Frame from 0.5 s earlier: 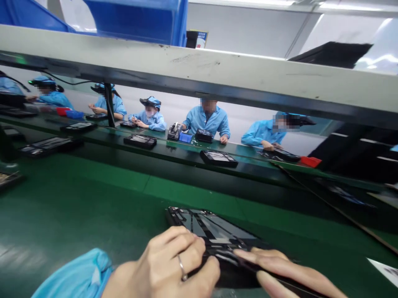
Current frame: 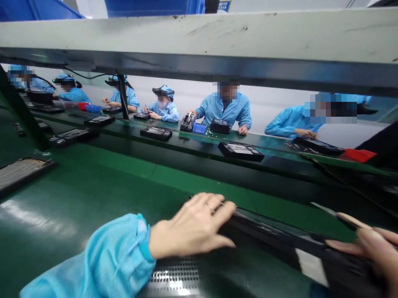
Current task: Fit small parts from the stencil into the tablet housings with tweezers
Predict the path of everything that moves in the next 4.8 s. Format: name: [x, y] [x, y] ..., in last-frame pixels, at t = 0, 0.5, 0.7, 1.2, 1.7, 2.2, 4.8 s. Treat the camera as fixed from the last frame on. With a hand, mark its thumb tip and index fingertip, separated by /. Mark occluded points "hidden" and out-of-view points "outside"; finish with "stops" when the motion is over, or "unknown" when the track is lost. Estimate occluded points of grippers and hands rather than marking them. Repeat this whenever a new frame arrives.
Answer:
open tablet housing on black tray: [292, 248] [316, 264] [292, 275] [274, 291] [276, 292] [290, 294] [288, 284]
left hand: [244, 244]/[235, 209] [228, 225]/[232, 217] [229, 253]/[236, 249] outside outside outside [234, 297]/[242, 269]

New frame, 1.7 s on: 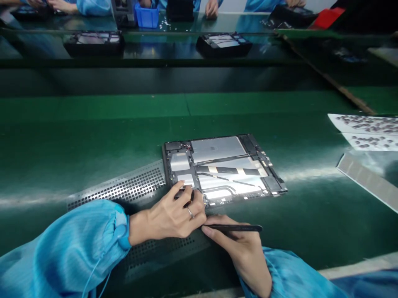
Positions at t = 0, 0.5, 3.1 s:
black tweezers: [229, 228] [315, 222] hidden
open tablet housing on black tray: [223, 170] [231, 169] [229, 164]
left hand: [197, 209]/[199, 207] [190, 206]/[203, 193] [176, 197]/[187, 170]
right hand: [203, 227]/[202, 229] [259, 211]/[267, 209] unknown

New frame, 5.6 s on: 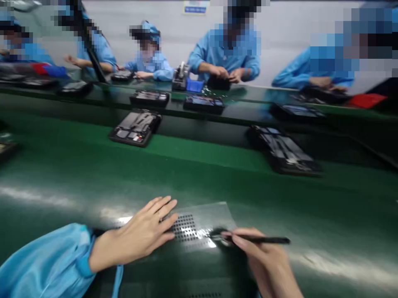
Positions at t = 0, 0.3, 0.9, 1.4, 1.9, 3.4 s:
black tweezers: hidden [261, 249] [262, 247] [259, 240] [257, 244] [292, 167]
left hand: [169, 224]/[176, 212] [182, 249]/[196, 229] [196, 273]/[214, 254] [206, 255]/[212, 241] [199, 255]/[211, 241] [212, 178]/[214, 166]

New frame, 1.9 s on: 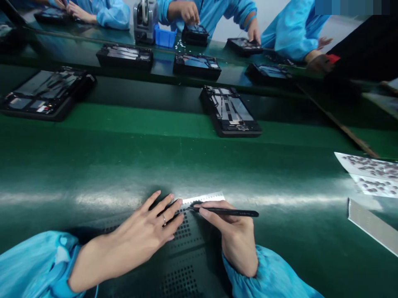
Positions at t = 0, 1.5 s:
black tweezers: [224, 212] [261, 130]
left hand: [171, 231]/[183, 216] [184, 152]/[187, 139]
right hand: [200, 208]/[199, 206] [254, 117]/[247, 120]

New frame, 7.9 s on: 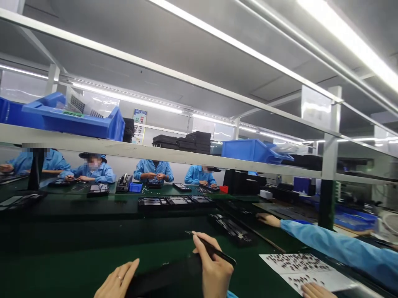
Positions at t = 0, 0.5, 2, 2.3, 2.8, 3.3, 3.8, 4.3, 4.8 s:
black tweezers: [211, 248] [223, 261] outside outside outside outside outside stops
open tablet housing on black tray: [169, 280] [188, 291] outside outside outside [147, 256] [147, 254] [149, 257] [151, 256]
right hand: [195, 236]/[193, 236] [215, 249]/[213, 254] outside outside outside outside outside outside outside

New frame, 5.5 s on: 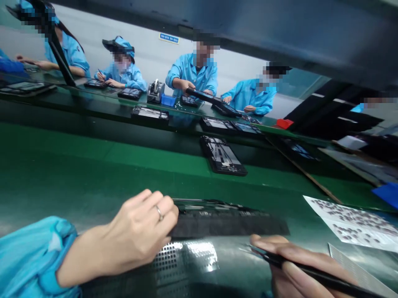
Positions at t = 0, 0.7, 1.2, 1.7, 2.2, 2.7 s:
black tweezers: [305, 272] [241, 253] [217, 246] [204, 247] [205, 245] [233, 183]
left hand: [170, 220]/[174, 219] [148, 150]/[148, 145] [147, 199]/[150, 187] [148, 261]/[174, 251] [147, 267]/[174, 255] [165, 211]/[173, 200]

